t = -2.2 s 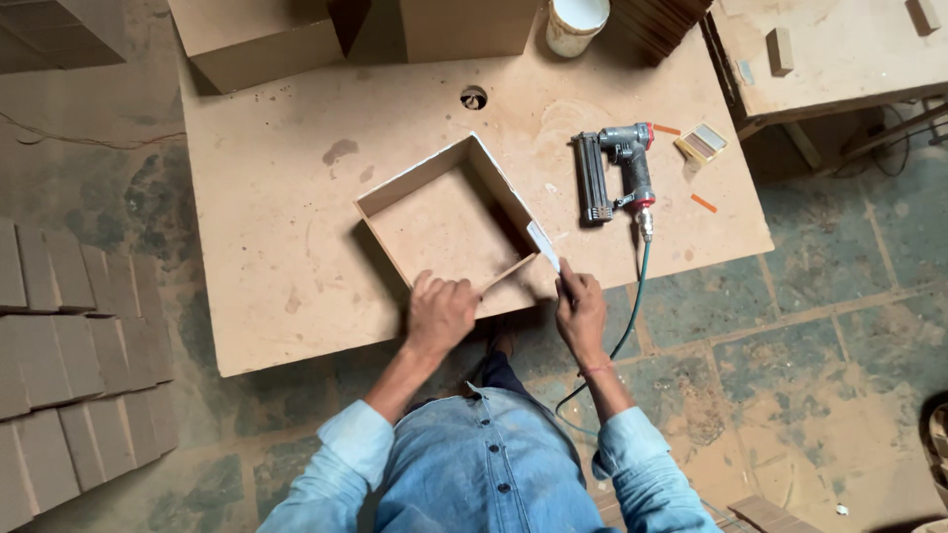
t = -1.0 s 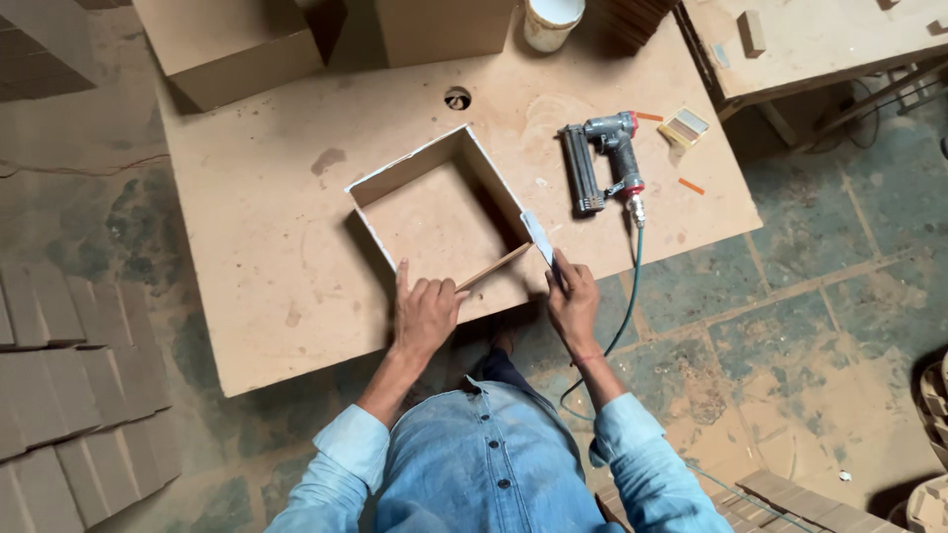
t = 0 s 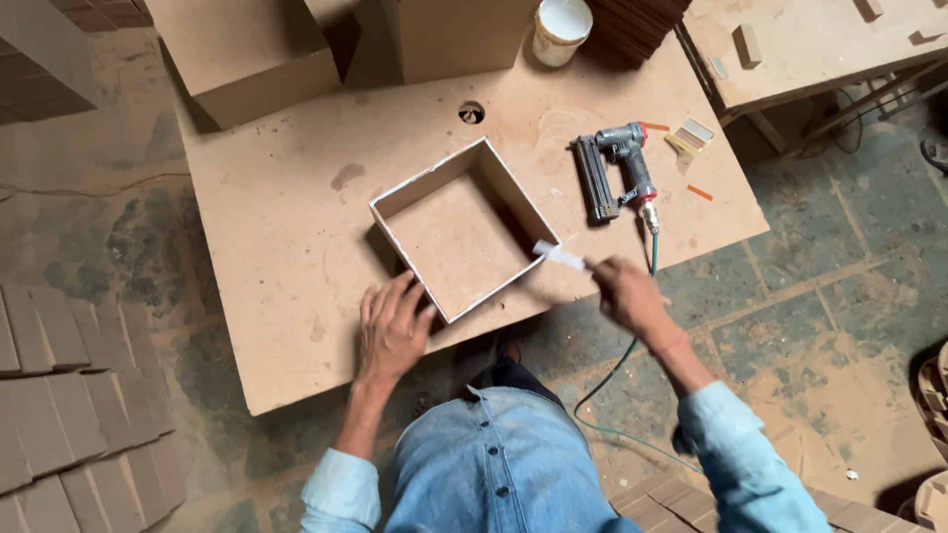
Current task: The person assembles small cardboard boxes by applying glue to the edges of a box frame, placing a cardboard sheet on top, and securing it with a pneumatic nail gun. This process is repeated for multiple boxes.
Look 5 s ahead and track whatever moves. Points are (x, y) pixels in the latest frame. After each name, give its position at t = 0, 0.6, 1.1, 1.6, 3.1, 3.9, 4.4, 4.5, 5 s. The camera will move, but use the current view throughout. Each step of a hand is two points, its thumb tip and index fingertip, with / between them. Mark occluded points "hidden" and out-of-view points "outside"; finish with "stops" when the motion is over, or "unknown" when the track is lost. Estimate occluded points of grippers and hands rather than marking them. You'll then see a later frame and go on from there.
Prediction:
square cardboard box frame: (464, 230) (456, 239) (447, 243) (455, 231) stops
glue brush with wooden handle: (582, 265) (604, 15) (614, 34) stops
pneumatic nail gun: (616, 170) (616, 170) (616, 170) (616, 170) (616, 170) (614, 163) (621, 213) (621, 245) (586, 301)
square cardboard sheet: hidden outside outside (689, 29) (454, 228) stops
left hand: (436, 305)/(422, 277) (457, 341)/(469, 295) (470, 297)/(450, 279) (512, 280)/(474, 238) (453, 304)/(389, 257) (442, 308)/(396, 266) (444, 308)/(400, 268) (446, 308)/(402, 267) (452, 309)/(408, 271)
right hand: (593, 283)/(577, 257) (601, 19)/(603, 12) outside (736, 93)/(742, 103) (532, 272)/(533, 255) (618, 179)/(644, 165) (616, 217)/(610, 209) (614, 247)/(618, 251) (584, 329)/(594, 321)

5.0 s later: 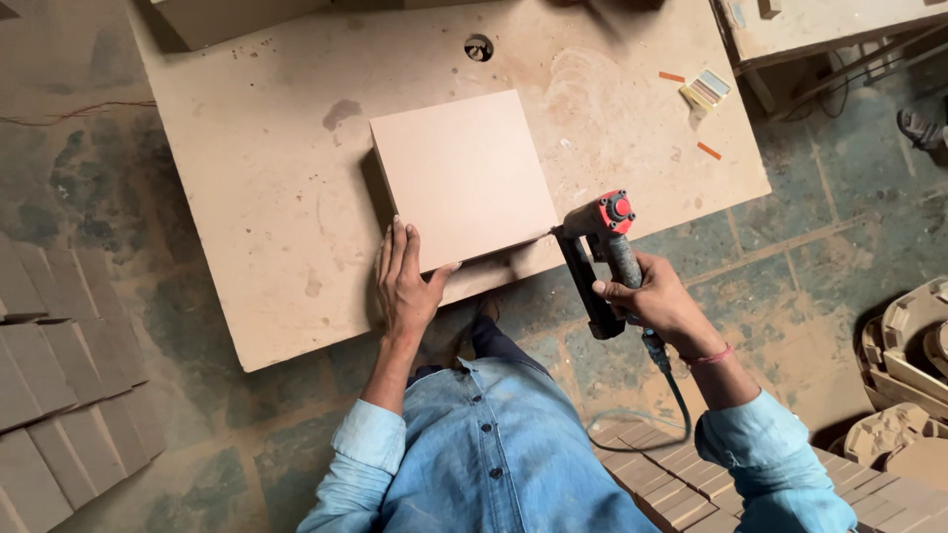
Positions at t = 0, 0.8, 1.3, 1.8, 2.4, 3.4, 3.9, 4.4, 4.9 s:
pneumatic nail gun: (598, 258) (549, 271) (516, 283) (495, 287) (554, 288) (586, 297) (582, 300) (528, 299) (475, 291)
left hand: (457, 262)/(412, 220) (437, 268)/(419, 238) (432, 268)/(421, 238) (428, 268)/(422, 237) (418, 134)/(422, 102) (423, 265)/(409, 235) (425, 264)/(411, 234) (418, 263)/(415, 237) (403, 262)/(418, 238)
right hand: (595, 286)/(605, 279) (549, 305)/(561, 298) (516, 320)/(528, 311) (496, 325)/(502, 305) (549, 313)/(559, 313) (577, 325)/(584, 311) (570, 331)/(587, 325) (517, 329)/(531, 322) (468, 328)/(477, 313)

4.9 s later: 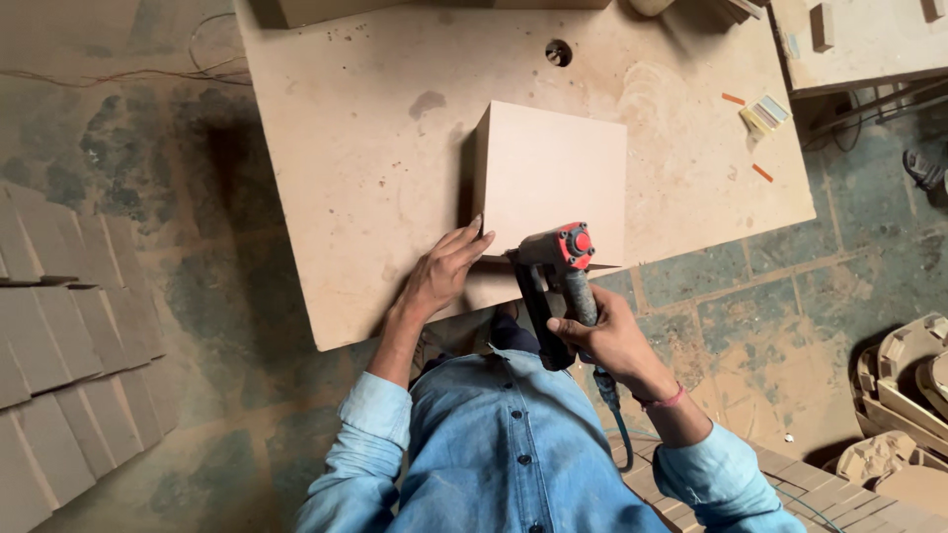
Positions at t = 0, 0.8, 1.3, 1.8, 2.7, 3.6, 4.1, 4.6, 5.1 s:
square cardboard box frame: (550, 188) (550, 189) (555, 179) (549, 184) (550, 183) (555, 184) (567, 175) (556, 180) (558, 178)
pneumatic nail gun: (557, 287) (587, 310) (691, 260) (667, 279) (611, 283) (593, 299) (686, 258) (667, 270) (624, 277)
square cardboard sheet: (555, 185) (555, 185) (558, 174) (554, 179) (556, 178) (558, 179) (570, 170) (560, 175) (562, 174)
left hand: (474, 254)/(492, 231) (505, 180)/(510, 151) (514, 249)/(510, 222) (509, 260)/(507, 241) (502, 256)/(505, 238) (510, 185)/(514, 154) (516, 244)/(517, 221) (515, 261)/(512, 241) (511, 259)/(510, 241)
right hand: (551, 323)/(558, 309) (577, 335)/(593, 337) (674, 284)/(679, 266) (657, 304)/(667, 303) (606, 316)/(616, 306) (589, 331)/(597, 323) (670, 278)/(683, 281) (659, 299)/(672, 295) (624, 310)/(631, 301)

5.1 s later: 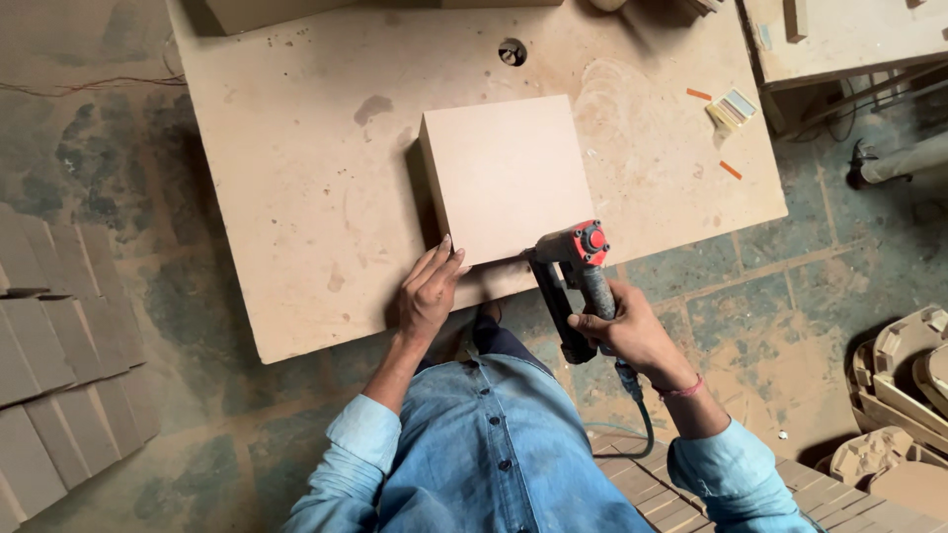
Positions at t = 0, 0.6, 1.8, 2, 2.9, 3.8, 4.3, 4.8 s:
square cardboard box frame: (505, 184) (506, 182) (506, 179) (506, 179) (507, 176) (503, 170) (507, 172) (502, 160)
pneumatic nail gun: (572, 284) (527, 290) (535, 279) (531, 283) (652, 204) (654, 120) (666, 120) (666, 120)
left hand: (463, 267)/(460, 248) (439, 291)/(462, 252) (430, 292)/(427, 291) (410, 293)/(406, 287) (474, 273)/(462, 263) (457, 246)/(460, 254) (406, 160)/(381, 150) (430, 192)/(414, 193)
right hand: (571, 319)/(579, 309) (531, 329)/(537, 311) (549, 316)/(546, 296) (538, 319)/(538, 301) (646, 227)/(645, 205) (655, 123)/(650, 123) (573, 74)/(547, 94) (617, 193)/(595, 162)

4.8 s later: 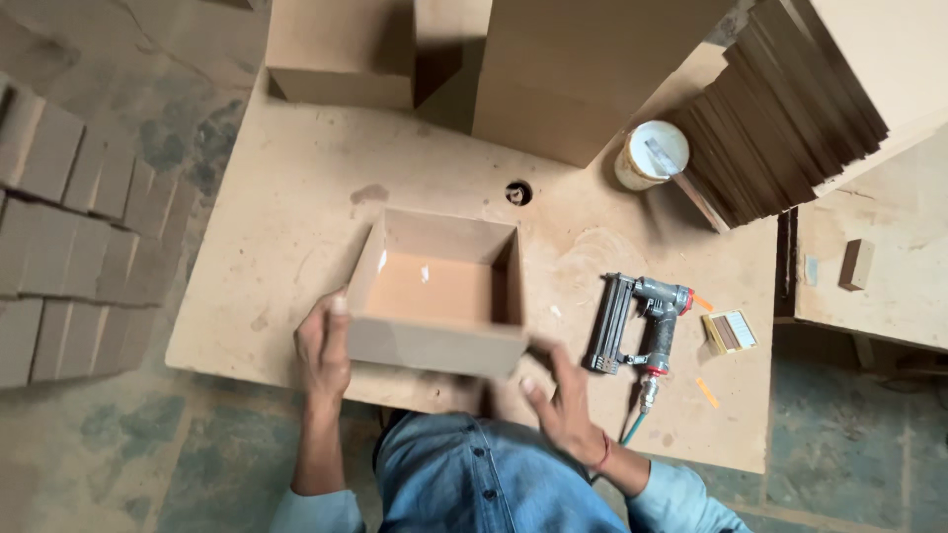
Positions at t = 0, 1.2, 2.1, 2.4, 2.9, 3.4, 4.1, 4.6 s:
square cardboard box frame: (438, 292) (437, 325) (433, 316) (433, 316) (436, 317) (445, 339) (442, 337) (428, 327)
glue brush with wooden handle: (686, 185) (674, 197) (544, 317) (546, 291) (555, 402) (508, 455) (444, 479) (437, 438)
square cardboard sheet: (436, 293) (434, 325) (429, 323) (429, 323) (432, 323) (435, 343) (434, 342) (417, 333)
left hand: (348, 294)/(354, 285) (363, 304)/(361, 297) (296, 395)/(296, 386) (303, 379)/(306, 372) (378, 298)/(373, 264) (336, 336)/(335, 316) (399, 397)/(422, 339) (338, 346)/(345, 328)
right hand: (518, 375)/(523, 333) (674, 202)/(661, 198) (572, 330)/(542, 304) (574, 315)/(545, 287) (564, 418)/(557, 390) (505, 477)/(512, 450) (442, 486)/(455, 466) (440, 466)/(449, 434)

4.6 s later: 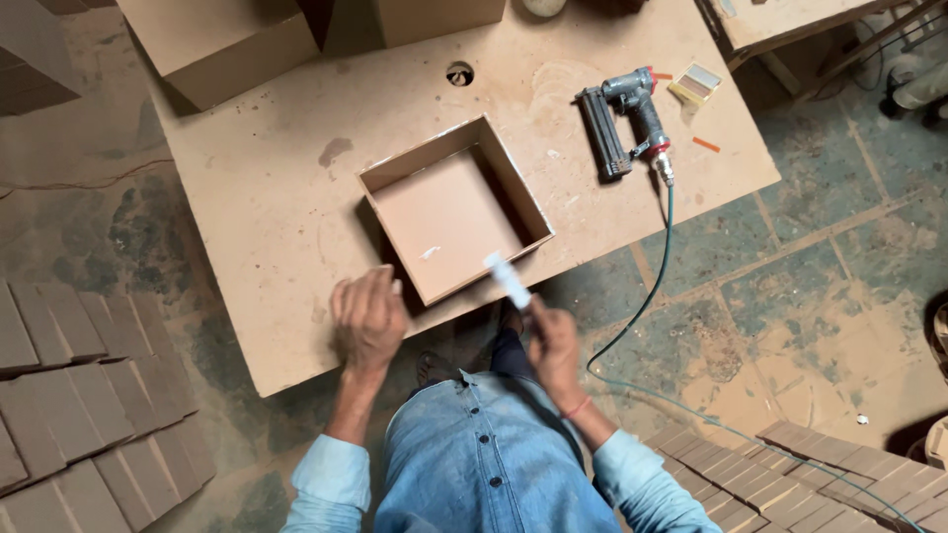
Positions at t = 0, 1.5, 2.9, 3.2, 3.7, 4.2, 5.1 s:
square cardboard box frame: (456, 210) (456, 210) (456, 225) (458, 204) (463, 181) (430, 184) (460, 183)
glue brush with wooden handle: (521, 298) (492, 352) (617, 12) outside outside stops
square cardboard sheet: (450, 222) (450, 222) (452, 227) (456, 202) (465, 179) (424, 185) hidden
square cardboard sheet: outside outside outside outside outside (545, 103) (461, 174)
left hand: (392, 279)/(388, 261) (363, 286)/(355, 270) (419, 274)/(388, 250) (405, 232)/(378, 195) (410, 192)/(378, 168) (512, 256)/(436, 185) (457, 252)/(391, 209)
right hand: (536, 322)/(528, 288) (516, 381)/(495, 344) (623, 30)/(618, 18) outside outside (614, 129)/(617, 119) (521, 169)/(528, 145)

